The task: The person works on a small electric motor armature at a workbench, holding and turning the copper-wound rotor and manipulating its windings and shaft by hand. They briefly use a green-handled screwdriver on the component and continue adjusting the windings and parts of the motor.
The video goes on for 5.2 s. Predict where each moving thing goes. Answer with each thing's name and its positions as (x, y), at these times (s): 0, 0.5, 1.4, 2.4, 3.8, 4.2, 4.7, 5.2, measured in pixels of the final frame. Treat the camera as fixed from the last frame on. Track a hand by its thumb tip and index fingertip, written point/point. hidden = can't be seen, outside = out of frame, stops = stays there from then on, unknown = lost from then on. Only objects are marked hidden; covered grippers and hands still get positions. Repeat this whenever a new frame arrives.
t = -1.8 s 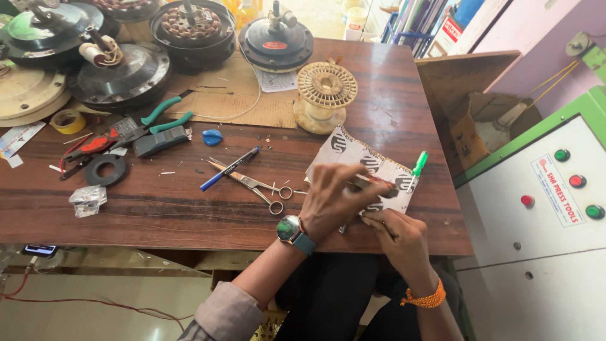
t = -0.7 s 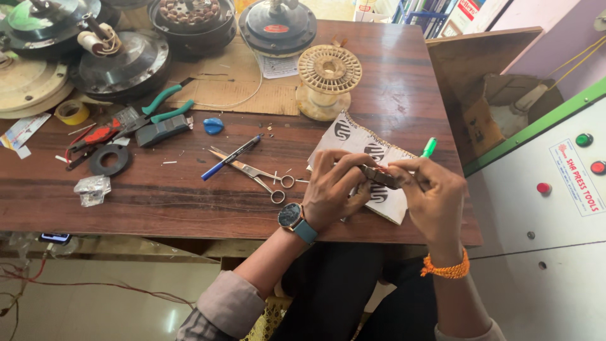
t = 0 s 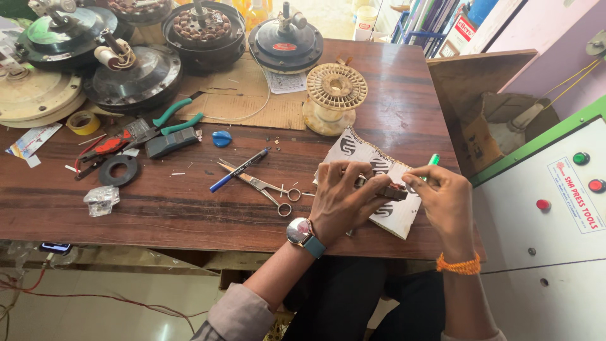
copper-wound motor armature: (379, 186) (376, 185) (372, 182) (343, 181) (353, 188) (360, 192) (368, 194) (371, 191)
left hand: (389, 205)/(388, 180) (383, 201)/(378, 176) (365, 192)/(377, 189) (330, 191)/(340, 183) (357, 224)/(351, 215) (367, 222)/(357, 221) (370, 225)/(361, 226) (374, 221)/(363, 223)
right hand: (405, 176)/(409, 173) (406, 203)/(407, 199) (362, 217)/(363, 211) (336, 222)/(335, 217) (354, 239)/(356, 231) (372, 237)/(371, 229) (382, 235)/(379, 232) (400, 230)/(390, 229)

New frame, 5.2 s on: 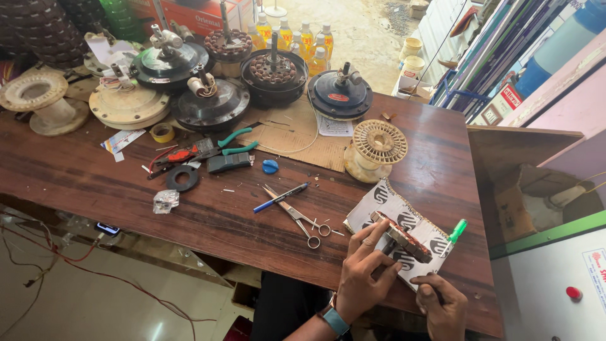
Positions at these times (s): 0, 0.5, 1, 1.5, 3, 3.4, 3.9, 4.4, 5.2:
copper-wound motor armature: (401, 237) (400, 236) (398, 237) (398, 238) (390, 246) stops
left hand: (400, 266)/(389, 266) (392, 253)/(383, 252) (385, 254)/(377, 258) (394, 256)/(386, 246) (387, 288)/(395, 278) (391, 266)/(385, 263) (399, 265)/(397, 253) (408, 273)/(412, 250) (399, 268)/(402, 246)
right hand: (423, 281)/(412, 278) (412, 284)/(408, 281) (423, 270)/(425, 268) (418, 218)/(420, 217) (386, 302)/(388, 296) (410, 265)/(417, 261) (409, 232)/(410, 228) (418, 277)/(422, 274) (405, 278)/(407, 274)

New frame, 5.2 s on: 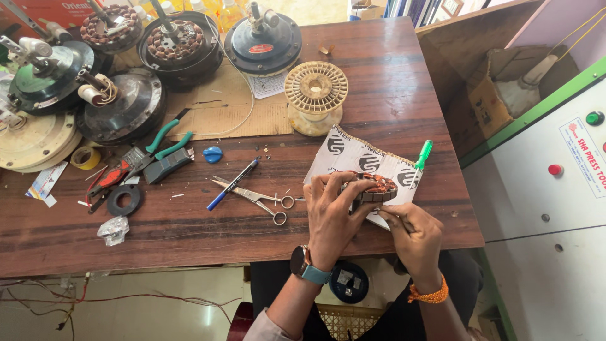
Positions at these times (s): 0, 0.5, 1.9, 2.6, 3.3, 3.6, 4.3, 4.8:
left hand: (375, 206)/(371, 184) (367, 225)/(377, 218) (380, 210)/(379, 186) (374, 225)/(379, 215) (359, 198)/(353, 198) (365, 202)/(357, 199) (387, 207)/(381, 187) (369, 226)/(376, 217)
right hand: (384, 213)/(386, 208) (373, 235)/(375, 230) (387, 215)/(389, 210) (378, 241)/(380, 236) (369, 184)/(374, 179) (373, 171)/(376, 166) (395, 208)/(398, 203) (370, 239)/(371, 234)

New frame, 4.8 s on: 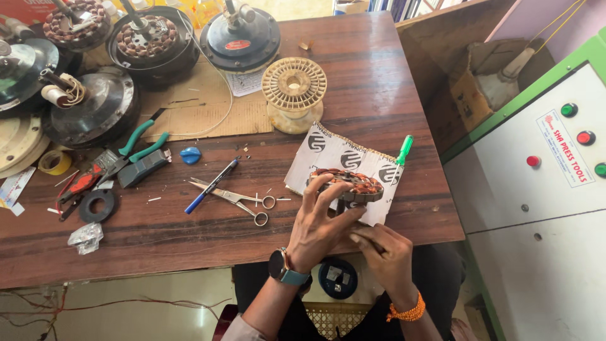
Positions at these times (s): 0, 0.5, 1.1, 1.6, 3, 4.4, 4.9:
left hand: (354, 221)/(361, 212) (346, 198)/(335, 202) (368, 205)/(361, 178) (361, 204)/(355, 182) (341, 191)/(331, 198) (350, 218)/(368, 208) (347, 207)/(337, 211)
right hand: (357, 233)/(357, 229) (361, 191)/(367, 186) (377, 167)/(380, 162) (374, 208)/(377, 204) (357, 172)/(362, 166) (367, 220)/(368, 215) (368, 218)/(370, 211)

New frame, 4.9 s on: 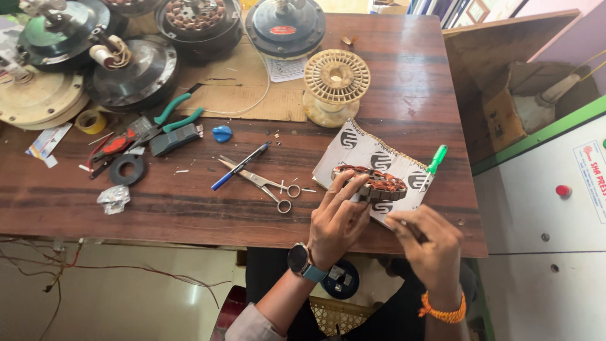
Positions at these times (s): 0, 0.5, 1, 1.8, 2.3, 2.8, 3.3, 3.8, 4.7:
copper-wound motor armature: (370, 183) (375, 177) (378, 184) (383, 193) (376, 189) (373, 182) (377, 181) (378, 182) (379, 189)
left hand: (369, 206)/(359, 209) (376, 195)/(368, 197) (392, 204)/(386, 176) (391, 217)/(384, 187) (377, 229)/(385, 219) (371, 202)/(358, 203) (376, 197)/(366, 198) (389, 208)/(376, 178) (382, 213)/(379, 186)
right hand: (390, 219)/(393, 214) (391, 169)/(394, 162) (401, 174)/(407, 168) (406, 216)/(411, 215) (373, 246)/(375, 241) (395, 204)/(400, 200) (387, 171)/(386, 163) (383, 159)/(384, 152) (402, 202)/(406, 203)

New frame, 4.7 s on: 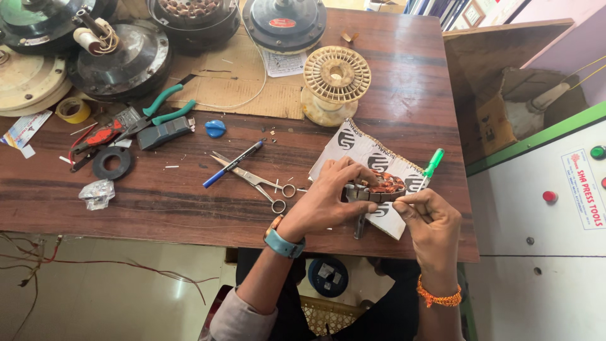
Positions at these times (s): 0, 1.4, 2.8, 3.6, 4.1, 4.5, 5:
left hand: (376, 212)/(374, 184) (362, 212)/(366, 202) (389, 207)/(384, 179) (359, 212)/(393, 209) (372, 217)/(386, 212) (366, 202)/(362, 202) (372, 192)/(368, 192)
right hand: (396, 202)/(400, 203) (357, 233)/(357, 229) (405, 179)/(410, 174) (381, 224)/(384, 218) (371, 235)/(374, 230) (388, 213)/(392, 210) (386, 171)/(387, 169)

